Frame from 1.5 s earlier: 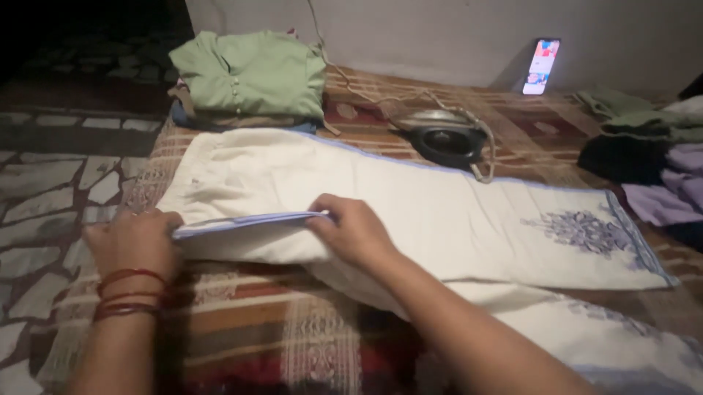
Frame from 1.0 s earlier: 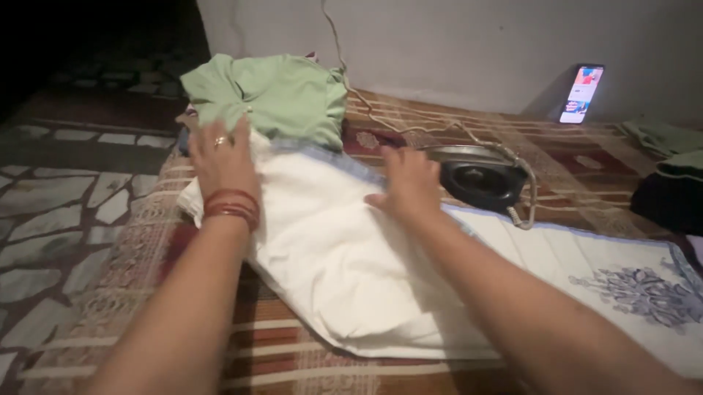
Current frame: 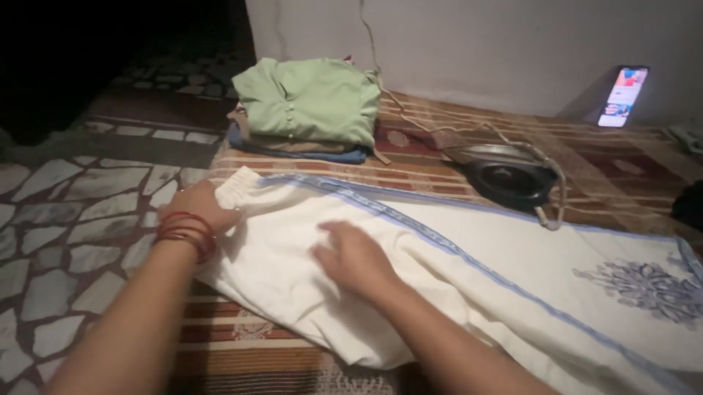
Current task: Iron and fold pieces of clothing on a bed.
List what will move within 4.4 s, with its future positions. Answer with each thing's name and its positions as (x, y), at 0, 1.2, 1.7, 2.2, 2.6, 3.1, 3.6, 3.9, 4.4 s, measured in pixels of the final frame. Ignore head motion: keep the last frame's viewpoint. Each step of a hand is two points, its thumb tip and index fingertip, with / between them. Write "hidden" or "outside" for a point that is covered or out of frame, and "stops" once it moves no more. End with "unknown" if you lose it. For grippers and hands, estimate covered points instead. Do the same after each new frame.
white trousers with blue trim: (439, 280) (388, 282) (414, 281) (429, 274) (449, 267) (483, 272) (524, 289) (525, 290) (542, 289)
left hand: (237, 218)/(214, 196) (369, 244)/(367, 239) (409, 233)/(383, 199) (513, 252)/(501, 233) (516, 252)/(499, 223) (627, 302)/(604, 270) outside outside (528, 239)/(521, 223)
right hand: (316, 251)/(322, 228) (395, 234)/(410, 235) (440, 235)/(439, 223) (610, 289)/(620, 285) (702, 246)/outside outside outside outside outside

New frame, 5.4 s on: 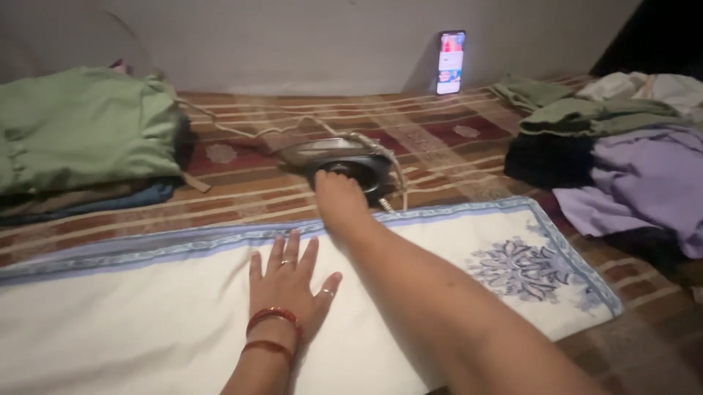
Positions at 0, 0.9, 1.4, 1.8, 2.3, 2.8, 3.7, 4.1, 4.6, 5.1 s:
black and steel corded iron: (343, 167) (186, 273) (203, 320) (165, 361) (73, 302) outside (102, 355) (178, 368) (125, 258) (177, 301)
left hand: (336, 276)/(312, 236) (79, 374)/(34, 337) (35, 380)/(20, 341) outside outside outside outside (4, 378)/outside (76, 349)/(16, 329) (71, 359)/(27, 334)
right hand: (326, 194)/(323, 187) (120, 282)/(149, 250) (130, 335)/(167, 291) outside/(140, 345) outside/(35, 278) outside (15, 391)/(73, 332) outside/(155, 351) (57, 269)/(93, 230) (113, 307)/(155, 267)

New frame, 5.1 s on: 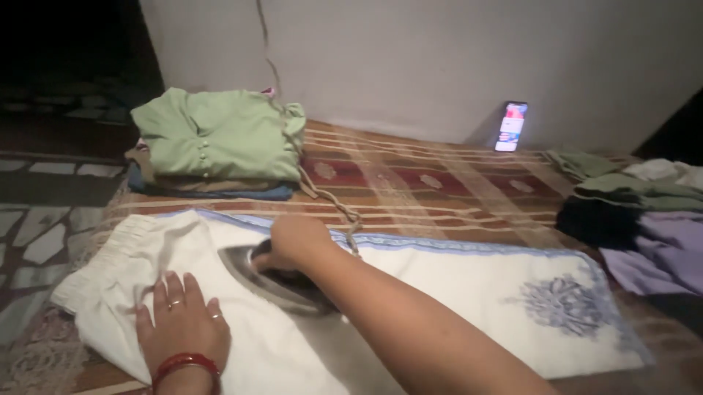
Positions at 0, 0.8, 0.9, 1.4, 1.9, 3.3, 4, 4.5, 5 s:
black and steel corded iron: (283, 276) (354, 230) (355, 229) (411, 349) (438, 281) (433, 322) (522, 277) (552, 339) (583, 311)
left hand: (213, 303)/(185, 275) (311, 310)/(284, 269) (311, 310)/(285, 269) (302, 300)/(290, 269) (355, 254)/(357, 249) (373, 289)/(356, 256) (473, 295)/(451, 258) (467, 297)/(451, 264) (524, 318)/(482, 272)
right hand: (256, 267)/(284, 244) (335, 222)/(358, 203) (335, 218)/(361, 204) (404, 358)/(420, 323) (423, 279)/(438, 256) (428, 319)/(445, 295) (525, 269)/(544, 251) (574, 352)/(570, 319) (593, 313)/(608, 293)

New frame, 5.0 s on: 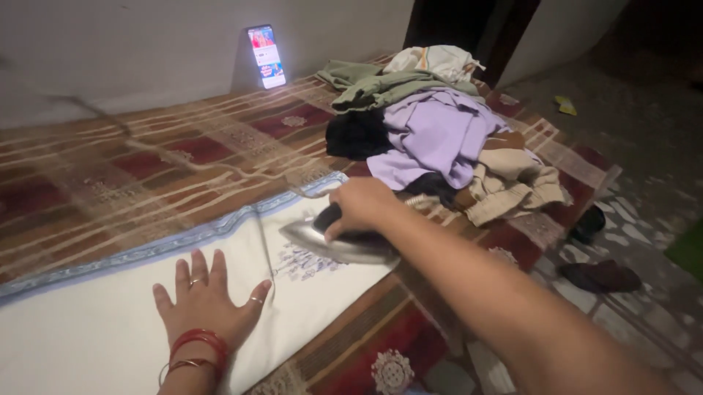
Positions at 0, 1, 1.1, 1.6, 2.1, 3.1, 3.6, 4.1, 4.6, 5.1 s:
white trousers with blue trim: (126, 335) (126, 335) (126, 335) (126, 335) (126, 335) (126, 335) (126, 335) (146, 334) (140, 342) (169, 345)
black and steel corded iron: (343, 236) (265, 341) (237, 335) (160, 252) (126, 375) (56, 242) (65, 228) stops
left hand: (267, 284)/(215, 253) (114, 365)/(99, 322) outside/(46, 351) outside outside outside outside/(225, 314) (336, 332)/(325, 273) (300, 279)/(268, 243) (365, 295)/(336, 255)
right hand: (330, 242)/(344, 213) (256, 377)/(262, 326) (208, 373)/(219, 324) (85, 272)/(111, 233) outside/(41, 383) outside (311, 228)/(307, 223) (354, 188)/(357, 181) (356, 205)/(379, 197) (416, 198)/(399, 182)

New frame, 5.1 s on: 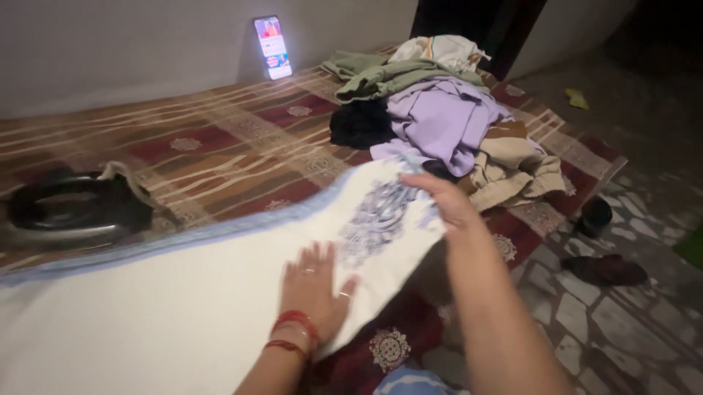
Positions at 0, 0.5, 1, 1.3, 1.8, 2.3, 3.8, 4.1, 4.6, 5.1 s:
white trousers with blue trim: (170, 324) (101, 380) (63, 394) (51, 386) outside outside stops
left hand: (354, 278)/(328, 241) outside/(12, 351) outside outside outside outside outside outside outside outside
right hand: (402, 185)/(387, 171) (1, 314)/(44, 261) outside (137, 340)/(161, 291) (117, 268)/(122, 262) (103, 305)/(124, 261) (207, 269)/(226, 232) (5, 361)/outside outside (229, 228)/(238, 201)

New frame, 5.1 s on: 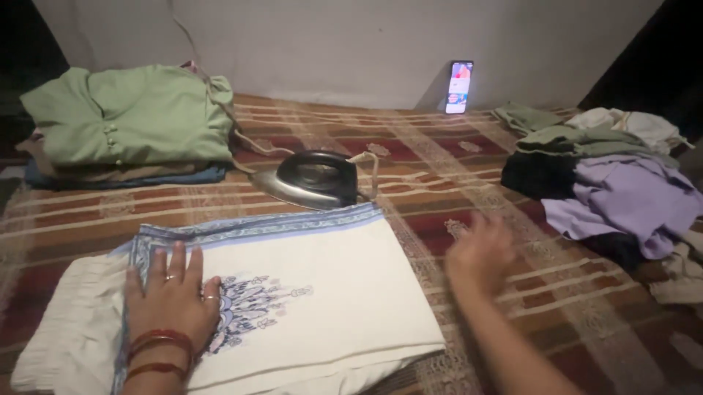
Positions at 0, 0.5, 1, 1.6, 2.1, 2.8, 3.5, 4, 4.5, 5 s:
black and steel corded iron: (309, 180) (297, 183) (221, 251) (153, 236) (182, 336) (224, 250) (288, 334) (313, 225) (320, 233) (364, 301)
left hand: (216, 282)/(196, 250) (111, 270)/(103, 242) (159, 350)/(52, 304) (141, 376)/(33, 320) (102, 355)/(51, 313) (180, 291)/(149, 248) (170, 294)/(170, 267) (244, 290)/(218, 255) (244, 286)/(217, 253) (248, 292)/(220, 257)
right hand: (463, 232)/(475, 213) (282, 173)/(295, 135) (209, 242)/(244, 201) (121, 227)/(161, 200) (173, 342)/(209, 295) (209, 248)/(238, 213) (279, 341)/(309, 296) (296, 222)/(317, 196) (305, 233)/(334, 206) (348, 308)/(374, 273)

